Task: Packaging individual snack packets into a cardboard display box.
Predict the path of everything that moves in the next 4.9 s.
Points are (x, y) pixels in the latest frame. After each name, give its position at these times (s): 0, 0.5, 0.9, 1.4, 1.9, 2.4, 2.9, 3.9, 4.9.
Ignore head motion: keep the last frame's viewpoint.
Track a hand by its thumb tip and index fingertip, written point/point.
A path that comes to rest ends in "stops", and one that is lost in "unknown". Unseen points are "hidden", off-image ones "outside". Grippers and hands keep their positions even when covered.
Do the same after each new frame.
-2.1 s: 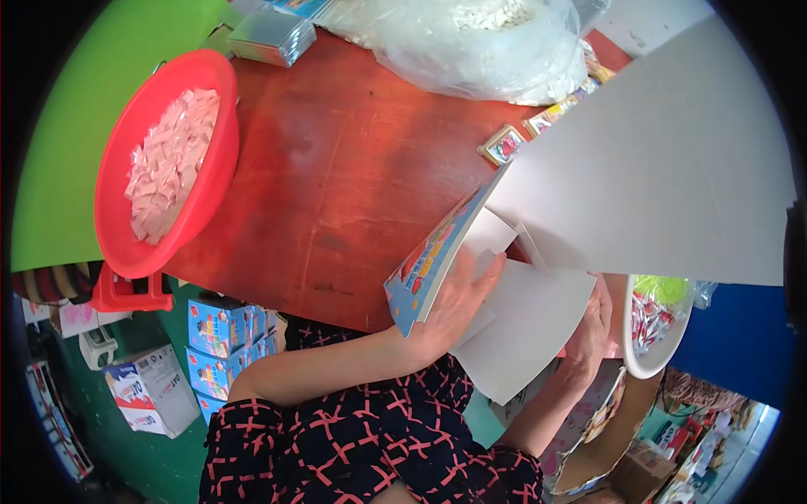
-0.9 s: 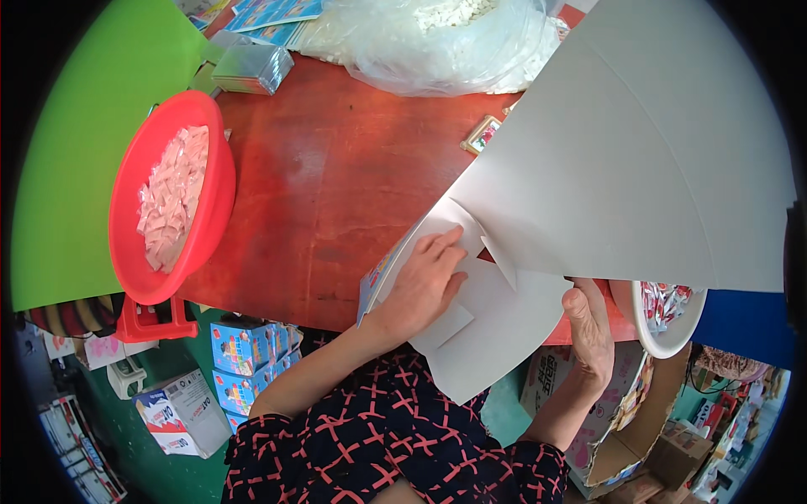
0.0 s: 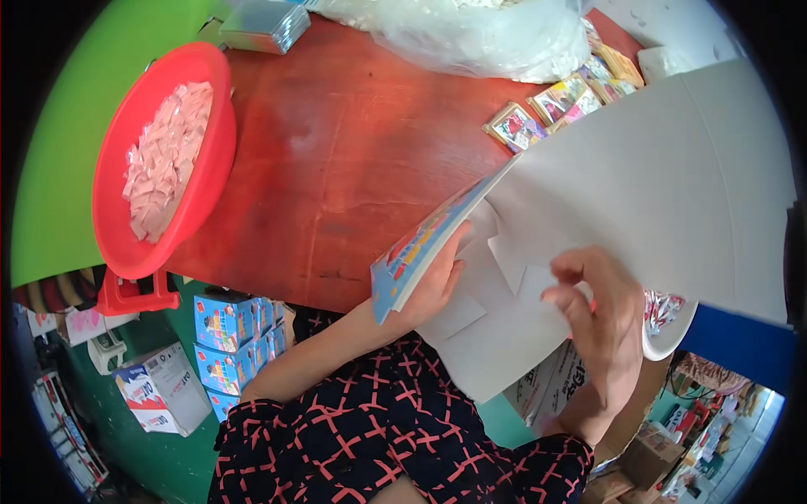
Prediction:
blue cardboard display box: (511, 265) (513, 249) (518, 252) (515, 258) (513, 258) (506, 260) (522, 265) (532, 282) (379, 201)
left hand: (456, 266)/(469, 230) (486, 262)/(502, 235) (493, 255)/(488, 243) (473, 265)/(492, 248) (459, 286)/(482, 270) (467, 269)/(490, 241) (493, 269)/(502, 238) (496, 268)/(514, 246) (387, 299)/(397, 264)
right hand: (551, 287)/(568, 270) (527, 256)/(535, 251) (543, 261)/(536, 254) (540, 274)/(531, 266) (530, 291)/(520, 272) (528, 318)/(527, 286) (530, 322)/(532, 281) (540, 327)/(534, 314) (438, 236)/(446, 218)

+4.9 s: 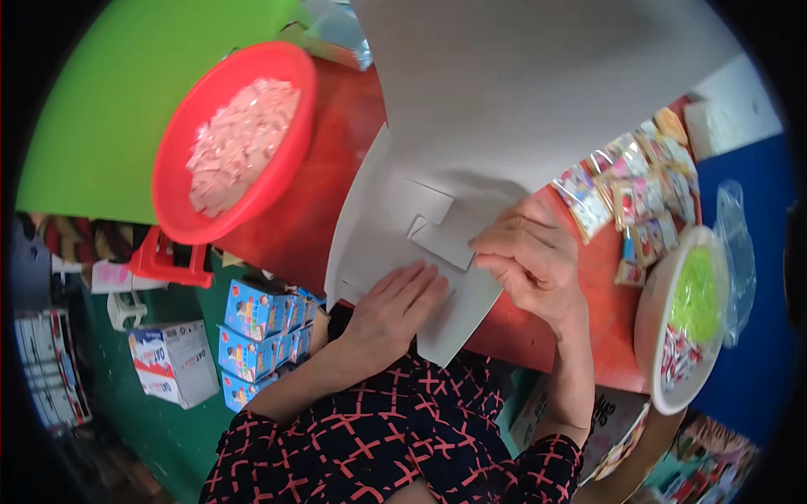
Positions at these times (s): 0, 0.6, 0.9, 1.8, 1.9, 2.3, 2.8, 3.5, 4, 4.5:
blue cardboard display box: (429, 220) (414, 198) (424, 195) (392, 83) (404, 85) (369, 92) (378, 105) stops
purple-label marshmallow packet: (580, 199) (580, 199) (580, 199) (580, 199) (580, 199) (580, 199) (580, 199) (502, 237) (510, 212) (524, 210)
pink-label marshmallow packet: hidden hidden hidden (659, 202) (659, 202) (659, 202) (628, 217) (626, 230) (541, 219) (563, 203)
pink-label marshmallow packet: hidden hidden hidden (635, 168) (635, 168) (635, 168) (575, 205) (560, 213) (515, 167) (544, 200)
yellow-label marshmallow packet: hidden hidden hidden (643, 152) (643, 152) (643, 152) (643, 152) (643, 152) (643, 152) (583, 180)
left hand: (421, 314)/(435, 283) (418, 334)/(430, 317) (407, 311)/(415, 289) (351, 162)/(358, 140) (358, 167)/(366, 148) (363, 198)/(368, 190) (529, 212)/(537, 180) (501, 209)/(497, 216) (522, 202)/(501, 163) (533, 219)/(524, 172)
right hand: (479, 259)/(488, 243) (483, 167)/(473, 146) (431, 197)/(412, 174) (477, 247)/(473, 228) (461, 254)/(457, 232) (576, 218)/(593, 203) (570, 196)/(596, 173) (586, 242)/(607, 233) (533, 234)/(538, 197) (556, 194)/(581, 159)

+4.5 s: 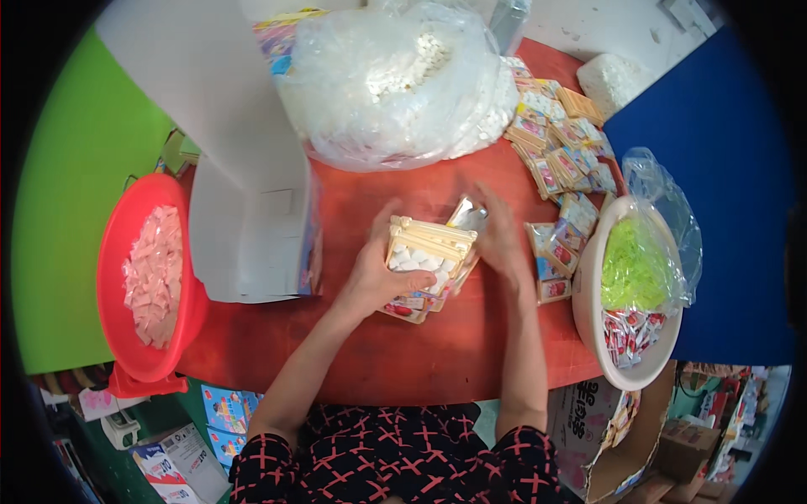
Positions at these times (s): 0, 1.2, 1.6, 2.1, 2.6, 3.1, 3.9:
purple-label marshmallow packet: (416, 271) (388, 323) (401, 301) (392, 221) (396, 266) (428, 382) (428, 382)
pink-label marshmallow packet: (435, 267) (439, 331) (443, 349) (416, 284) (454, 297) (444, 314) (431, 310)
pink-label marshmallow packet: (441, 246) (408, 286) (431, 275) (402, 191) (412, 240) stops
yellow-label marshmallow packet: (467, 220) (413, 280) (424, 253) (379, 194) (374, 219) stops
left hand: (429, 273)/(413, 228) (411, 334)/(388, 261) (428, 308)/(392, 251) (422, 226)/(375, 210) (396, 251)/(332, 216) (430, 326)/(401, 271) (408, 312)/(400, 313)
right hand: (460, 228)/(477, 184) (449, 297)/(447, 259) (467, 277)/(441, 262) (460, 275)/(474, 237) (469, 284)/(492, 251) (448, 320)/(462, 285) (431, 308)/(439, 292)

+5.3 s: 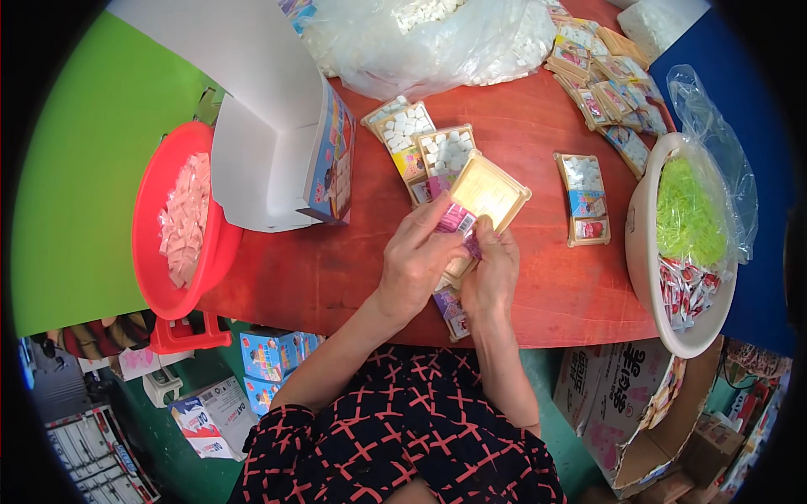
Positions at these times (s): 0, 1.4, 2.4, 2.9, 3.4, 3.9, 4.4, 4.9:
purple-label marshmallow packet: (453, 310) (453, 310) (453, 310) (453, 310) (453, 310) (439, 266) (437, 228) (437, 228)
pink-label marshmallow packet: (472, 217) (505, 190) (488, 185) (482, 188) (476, 189) (452, 181) (473, 278) (474, 307)
left hand: (455, 244)/(457, 232) (476, 210)/(443, 155) (471, 204)/(463, 167) (469, 199)/(474, 182) (462, 198)/(466, 188) (443, 198)/(442, 182) (470, 268)/(466, 256) (471, 302)/(470, 287)
right hand: (488, 217)/(478, 202) (515, 205)/(514, 178) (491, 216)/(505, 190) (590, 269)/(594, 250) (565, 274)/(567, 261) (436, 291)/(460, 247) (507, 273)/(503, 251) (507, 315)/(483, 284)

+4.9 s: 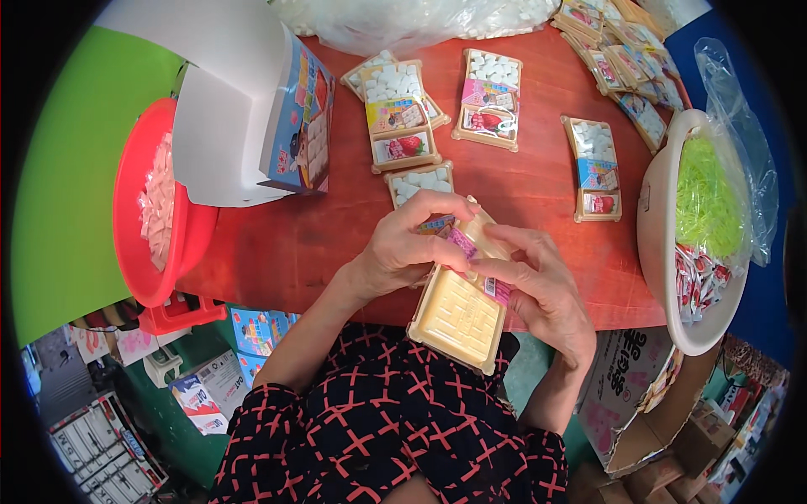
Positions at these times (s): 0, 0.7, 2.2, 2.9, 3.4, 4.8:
pink-label marshmallow packet: (467, 287) (468, 306) (443, 229) (446, 228) (445, 324) (437, 336)
left hand: (464, 281)/(462, 265) (463, 285)/(465, 275) (462, 272)/(468, 233) (460, 274)/(476, 223) (459, 342)/(480, 338) (457, 307)/(436, 279)
right hand: (504, 296)/(477, 262) (494, 332)/(486, 280) (492, 251)/(511, 246) (485, 255)/(504, 243) (503, 329)/(500, 310) (460, 365)/(475, 328)

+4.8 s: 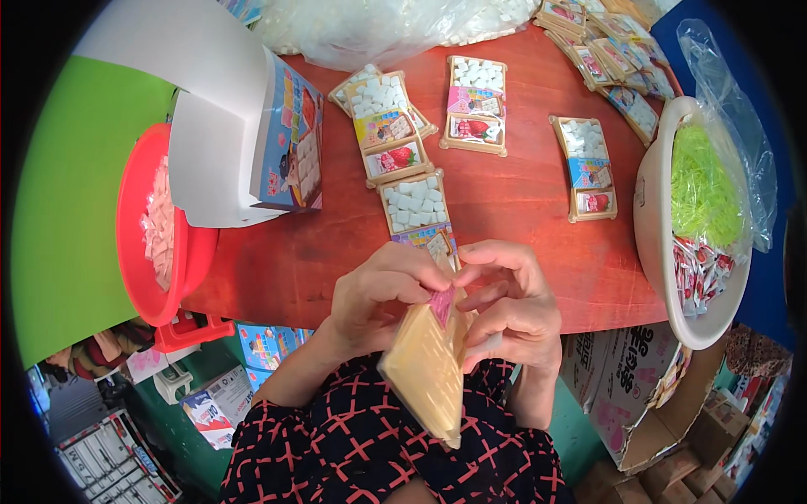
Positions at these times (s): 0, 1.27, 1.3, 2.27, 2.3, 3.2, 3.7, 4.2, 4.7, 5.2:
purple-label marshmallow packet: (420, 220) (420, 220) (420, 220) (420, 220) (420, 220) (420, 220) (420, 220) (420, 220) (430, 222) (431, 235)
pink-label marshmallow packet: (431, 346) (423, 352) (420, 351) (414, 347) (415, 347) (443, 264) (473, 294) (492, 226) (475, 233) (524, 225)
left hand: (450, 317)/(426, 290) (431, 349)/(423, 337) (431, 349)/(423, 337) (431, 340)/(418, 323) (431, 339)/(418, 322) (439, 294)/(437, 261) (472, 311)/(465, 251) (406, 251)/(387, 215) (460, 243)/(429, 209) (431, 237)/(405, 205)
right hand: (456, 374)/(469, 336) (447, 372)/(458, 323) (446, 372)/(467, 312) (443, 367)/(440, 320) (443, 366)/(438, 320) (428, 323)/(457, 258) (471, 318)/(492, 273) (492, 250)/(496, 230) (479, 248)/(485, 227) (540, 240)/(520, 214)

